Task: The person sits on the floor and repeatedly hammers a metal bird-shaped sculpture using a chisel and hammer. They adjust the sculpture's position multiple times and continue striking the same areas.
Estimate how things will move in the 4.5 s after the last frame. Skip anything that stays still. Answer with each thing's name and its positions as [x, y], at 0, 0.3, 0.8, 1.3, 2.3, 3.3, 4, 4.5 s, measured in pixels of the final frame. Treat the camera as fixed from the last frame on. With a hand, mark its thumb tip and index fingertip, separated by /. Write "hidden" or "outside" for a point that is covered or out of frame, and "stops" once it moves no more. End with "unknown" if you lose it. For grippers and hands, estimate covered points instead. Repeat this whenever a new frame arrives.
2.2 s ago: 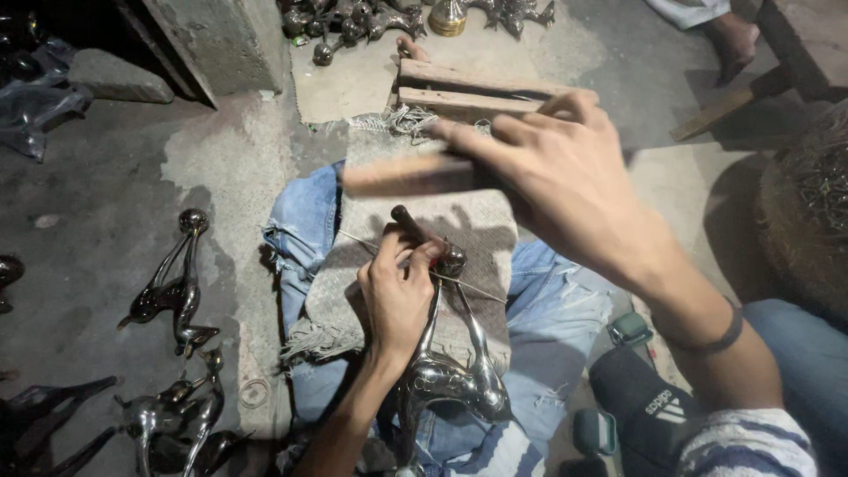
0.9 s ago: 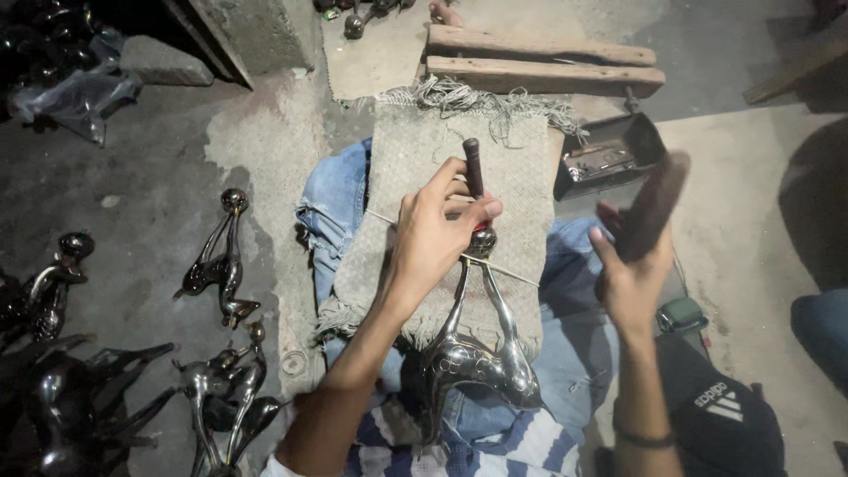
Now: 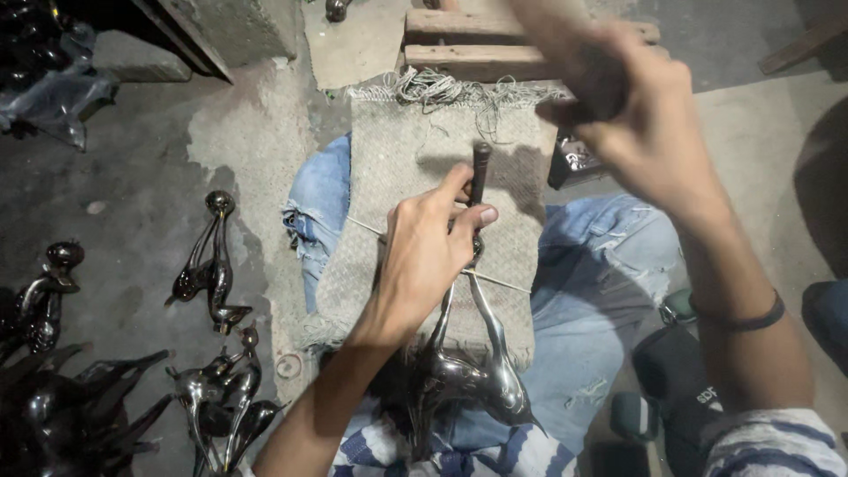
wooden striking stick: [576, 56] [563, 135] [591, 115] [628, 91] [564, 126] [581, 65] [551, 70] [601, 97]
metal chisel with red band: [478, 183] [486, 185] [503, 188] [511, 195] [495, 193] [464, 194] [491, 185] [503, 183]
left hand: [485, 208]/[479, 175] [490, 208]/[485, 179] [505, 211]/[509, 166] [511, 219]/[525, 178] [489, 217]/[498, 191] [476, 215]/[467, 203] [490, 210]/[492, 183] [501, 207]/[514, 175]
right hand: [579, 115]/[583, 35] [624, 164]/[569, 106] [579, 176]/[594, 116] [588, 160]/[617, 81] [627, 164]/[592, 101] [589, 109]/[606, 39] [579, 125]/[551, 71] [621, 143]/[620, 80]

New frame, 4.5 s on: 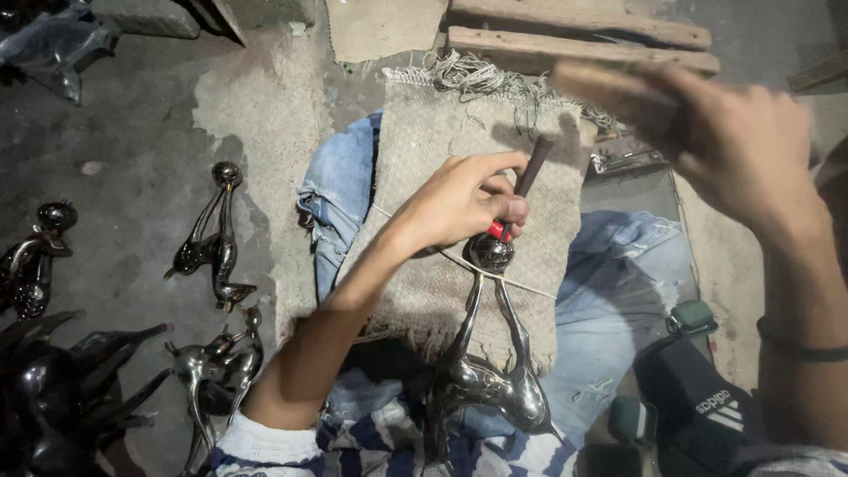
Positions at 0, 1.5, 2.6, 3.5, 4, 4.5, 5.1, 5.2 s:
wooden striking stick: [633, 99] [566, 76] [535, 51] [575, 126] [548, 118] [526, 115] [487, 53] [503, 113]
metal chisel with red band: [526, 180] [495, 190] [481, 189] [511, 179] [489, 182] [475, 189] [462, 182] [462, 184]
left hand: [521, 204]/[537, 172] [484, 219]/[497, 203] [489, 211]/[485, 197] [510, 198]/[521, 171] [503, 202]/[502, 193] [490, 205]/[482, 201] [484, 196]/[478, 195] [485, 196]/[475, 192]
right hand: [648, 149]/[655, 83] [566, 130]/[556, 80] [567, 105]/[545, 31] [593, 164]/[565, 101] [589, 156]/[555, 98] [558, 146]/[519, 82] [526, 97]/[485, 5] [557, 120]/[490, 67]

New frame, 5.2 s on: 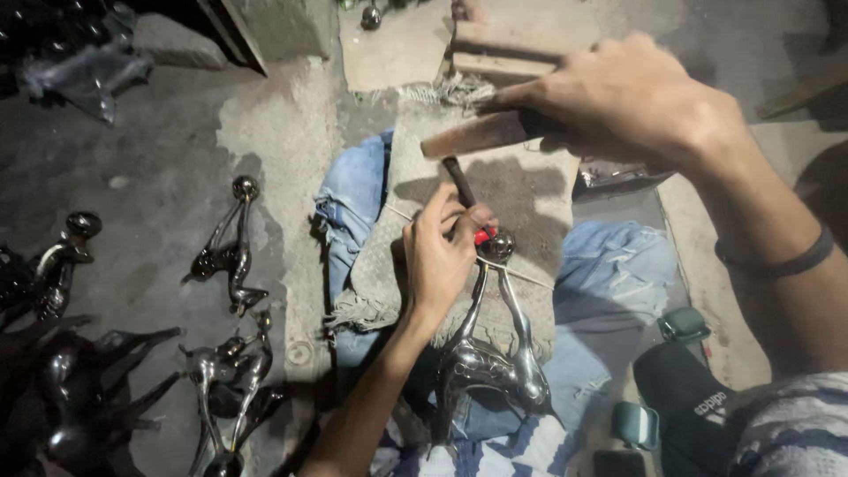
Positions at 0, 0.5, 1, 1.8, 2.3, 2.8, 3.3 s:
wooden striking stick: [501, 130] [587, 257] [561, 404] [602, 328] [518, 215] [528, 217] [633, 283]
metal chisel with red band: [465, 193] [416, 294] [406, 368] [426, 276] [439, 219] [465, 237] [397, 252]
shiny metal sculpture with ball: [488, 362] [488, 362] [488, 362] [480, 352] [472, 358] [475, 362] [464, 358]
left hand: [486, 204]/[477, 202] [443, 298]/[442, 303] [425, 379]/[421, 363] [438, 476]/[432, 445] [440, 245]/[445, 215] [461, 258]/[471, 238] [405, 296]/[415, 257]
right hand: [550, 136]/[489, 91] [589, 288]/[574, 242] [538, 425]/[550, 401] [545, 366]/[555, 345] [490, 259]/[518, 234] [502, 265]/[519, 232] [595, 291]/[607, 280]

